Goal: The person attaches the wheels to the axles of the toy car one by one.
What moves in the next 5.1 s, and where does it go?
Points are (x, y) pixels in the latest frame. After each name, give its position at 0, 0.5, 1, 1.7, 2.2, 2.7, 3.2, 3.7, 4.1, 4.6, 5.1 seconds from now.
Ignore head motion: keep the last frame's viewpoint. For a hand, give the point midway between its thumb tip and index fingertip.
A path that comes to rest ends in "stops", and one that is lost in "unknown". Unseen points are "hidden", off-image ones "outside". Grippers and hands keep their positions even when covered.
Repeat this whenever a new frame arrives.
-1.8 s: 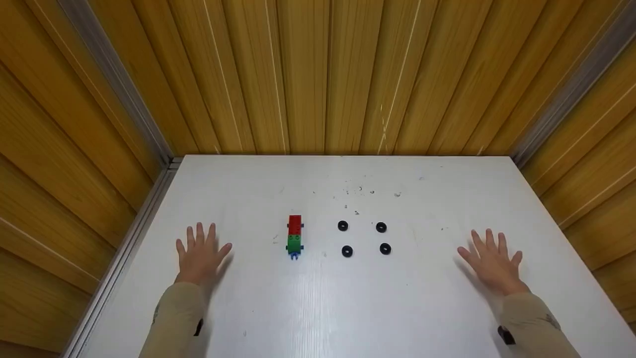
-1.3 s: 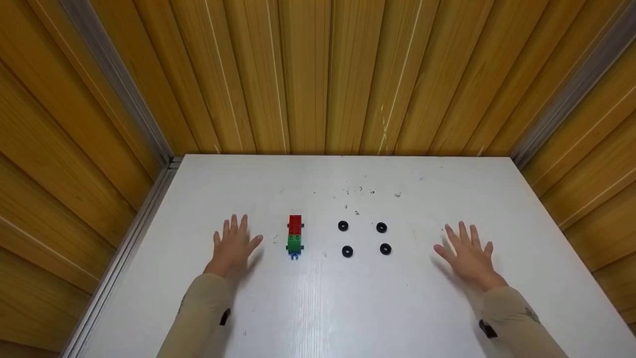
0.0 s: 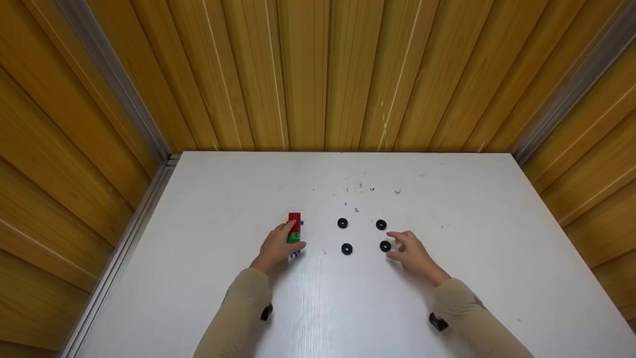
red, green and blue toy car: (294, 233) (295, 233) (295, 232) (291, 231) (286, 228) (288, 226) (287, 229) (291, 231) (296, 237) (300, 239) (303, 243)
black toy wheel: (385, 246) (385, 246) (385, 245) (386, 244) (387, 244) (387, 244) (387, 245) (384, 245) (379, 245) (372, 248) (363, 251)
left hand: (306, 234) (305, 235) (305, 235) (299, 234) (290, 229) (291, 230) (290, 227) (292, 229) (297, 229) (305, 231) (307, 237)
right hand: (393, 246) (388, 247) (388, 248) (389, 248) (390, 248) (389, 248) (389, 248) (387, 248) (383, 249) (374, 252) (366, 255)

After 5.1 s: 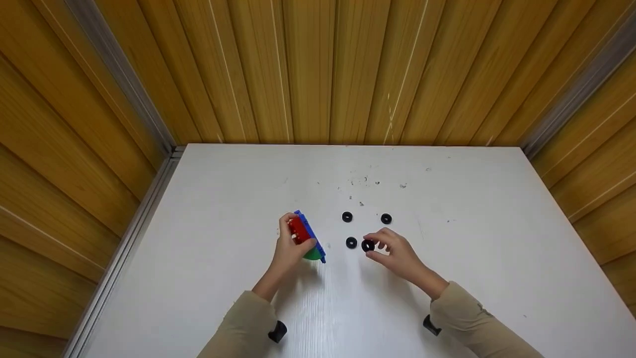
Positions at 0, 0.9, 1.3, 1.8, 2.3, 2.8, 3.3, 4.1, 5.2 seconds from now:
red, green and blue toy car: (307, 237) (314, 240) (317, 240) (320, 241) stops
black toy wheel: (368, 246) (353, 251) (348, 254) (342, 256) (339, 257) (339, 256) (339, 257) (338, 258) (336, 261)
left hand: (311, 231) (320, 232) (323, 233) (327, 234) (328, 234) (328, 234) (329, 234) (329, 234) (331, 240)
right hand: (371, 249) (355, 255) (350, 259) (343, 261) stops

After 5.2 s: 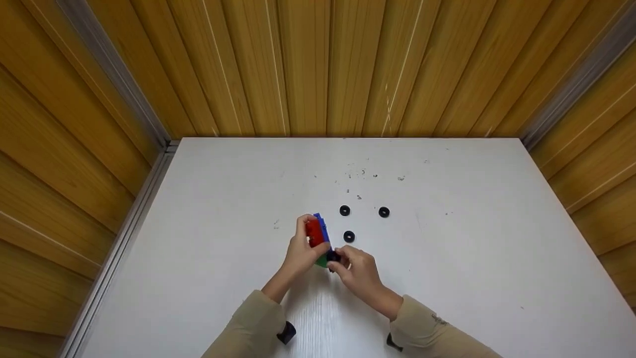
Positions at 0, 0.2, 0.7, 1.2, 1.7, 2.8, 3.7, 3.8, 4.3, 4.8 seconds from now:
red, green and blue toy car: (319, 241) (321, 243) (321, 244) (311, 241) stops
black toy wheel: (333, 256) (335, 258) (334, 260) (323, 256) stops
left hand: (328, 234) (330, 236) (330, 236) (319, 231) stops
right hand: (335, 263) (337, 265) (337, 266) (344, 255) (350, 241) stops

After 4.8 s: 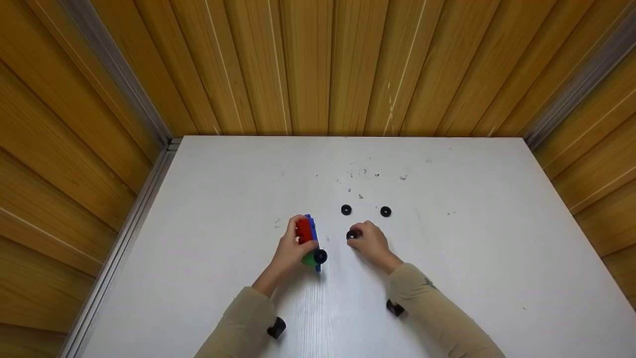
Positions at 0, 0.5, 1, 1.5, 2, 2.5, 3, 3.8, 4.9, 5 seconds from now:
black toy wheel: (353, 235) (355, 230) (354, 219) (344, 216) (335, 221) (329, 224) (326, 226) stops
right hand: (354, 240) (357, 234) (357, 224) (347, 221) (337, 225) (331, 228) (329, 231) stops

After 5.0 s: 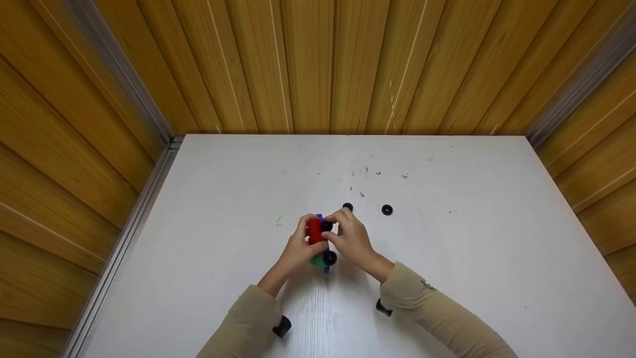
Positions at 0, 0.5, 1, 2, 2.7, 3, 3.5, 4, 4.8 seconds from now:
black toy wheel: (326, 226) (326, 226) (324, 225) (325, 229) (335, 235) (337, 236) (339, 237) (339, 244) hidden
left hand: (328, 233) (328, 233) (326, 232) (328, 237) (329, 239) (331, 242) (333, 238) (334, 242) (331, 245)
right hand: (329, 230) (329, 230) (327, 228) (327, 233) (337, 240) (340, 240) (343, 237) (342, 230) (338, 240)

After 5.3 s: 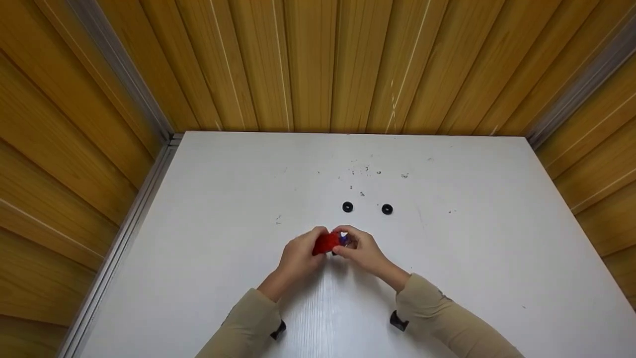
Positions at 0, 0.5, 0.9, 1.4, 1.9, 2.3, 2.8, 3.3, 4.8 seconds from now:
left hand: (331, 246) (331, 245) (328, 240) (322, 230) (321, 232) (322, 233) (319, 229) (324, 230) (317, 231)
right hand: (338, 244) (339, 244) (343, 242) (342, 243) (342, 246) (344, 245) (344, 251) (343, 255) (355, 239)

